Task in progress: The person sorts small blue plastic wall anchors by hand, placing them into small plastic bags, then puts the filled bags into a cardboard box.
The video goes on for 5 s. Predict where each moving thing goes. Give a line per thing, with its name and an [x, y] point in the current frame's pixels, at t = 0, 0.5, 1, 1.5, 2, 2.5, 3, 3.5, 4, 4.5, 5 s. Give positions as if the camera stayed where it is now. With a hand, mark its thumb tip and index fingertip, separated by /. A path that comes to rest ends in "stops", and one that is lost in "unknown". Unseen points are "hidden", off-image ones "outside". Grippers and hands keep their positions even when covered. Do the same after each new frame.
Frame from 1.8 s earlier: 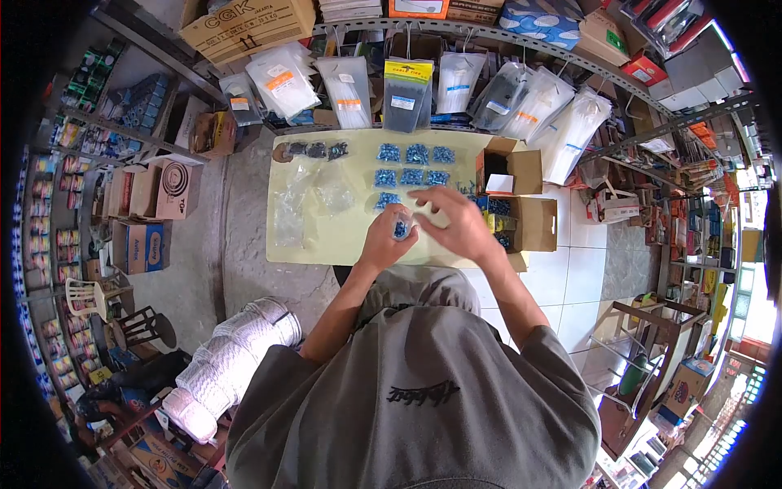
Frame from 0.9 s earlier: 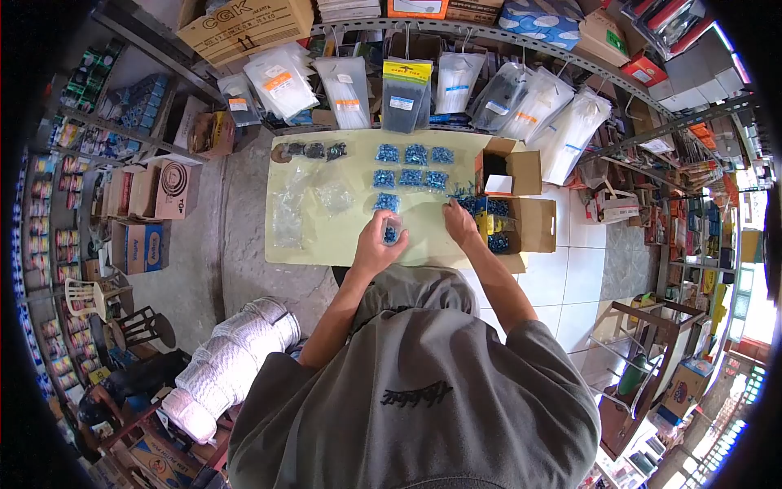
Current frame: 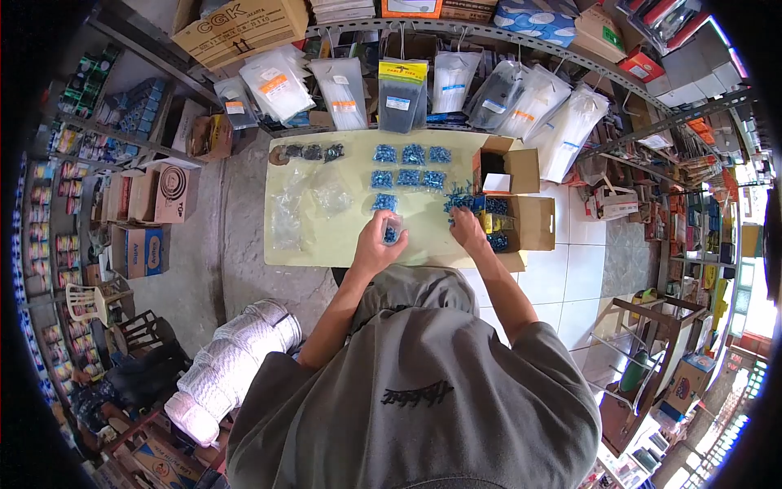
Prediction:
small clear plastic bag of blue wall anchors: [391, 231] [392, 230] [392, 230] [398, 231] [401, 233] [404, 236] [409, 238] [398, 234] stops
left hand: [406, 232]/[394, 216] [407, 231]/[395, 216] [406, 231]/[394, 216] [414, 234]/[402, 214] [418, 236]/[404, 215] [405, 243]/[398, 223] [402, 239]/[395, 232] [393, 237]/[385, 233] [391, 238]/[391, 230] [393, 237]/[388, 227] [390, 230]/[385, 228]
right hand: [455, 221]/[453, 214] [453, 220]/[450, 216] [452, 214]/[449, 209] [411, 227]/[407, 218] [409, 226]/[415, 207] [412, 239]/[412, 226] [418, 235]/[423, 224] [445, 226]/[445, 222] [400, 234]/[398, 228] [407, 242]/[403, 237] [416, 237]/[414, 231]

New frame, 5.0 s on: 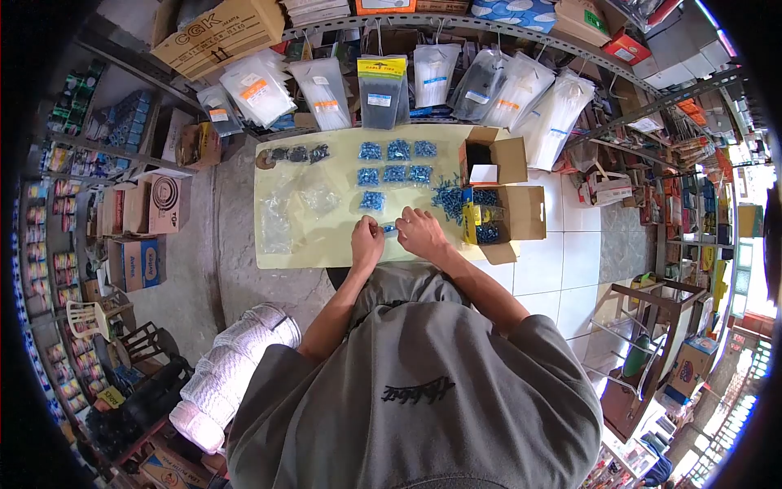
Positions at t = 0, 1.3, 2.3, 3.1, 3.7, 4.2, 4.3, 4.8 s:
right hand: [404, 233]/[402, 227] [423, 214]/[424, 211] [387, 226]/[386, 222] [423, 206]/[422, 201] [418, 207]/[415, 197] [429, 199]/[428, 194] [429, 199]/[428, 194] [386, 228]/[386, 221]

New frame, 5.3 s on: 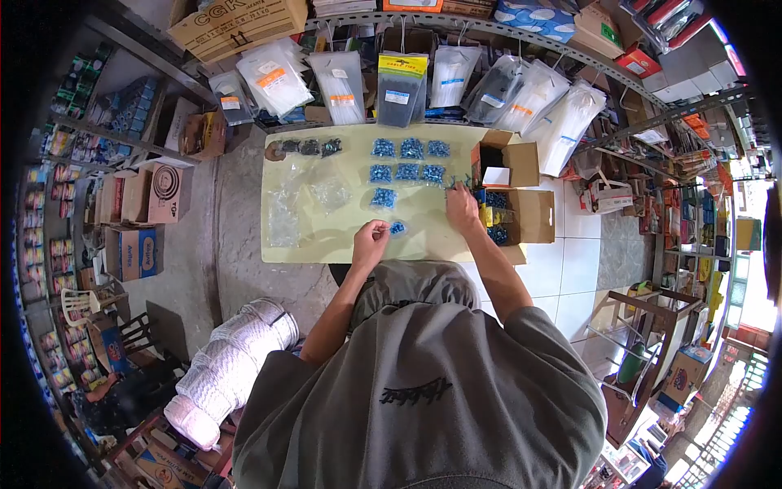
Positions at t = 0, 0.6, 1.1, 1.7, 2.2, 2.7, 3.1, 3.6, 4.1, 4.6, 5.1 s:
right hand: [451, 199]/[450, 194] [406, 224]/[405, 217] [450, 196]/[452, 186] [450, 193]/[451, 189] [407, 226]/[405, 219] [401, 232]/[398, 226] [451, 204]/[448, 195] [451, 207]/[448, 205] [446, 204]/[445, 202] [405, 228]/[404, 219] [437, 204]/[436, 201]

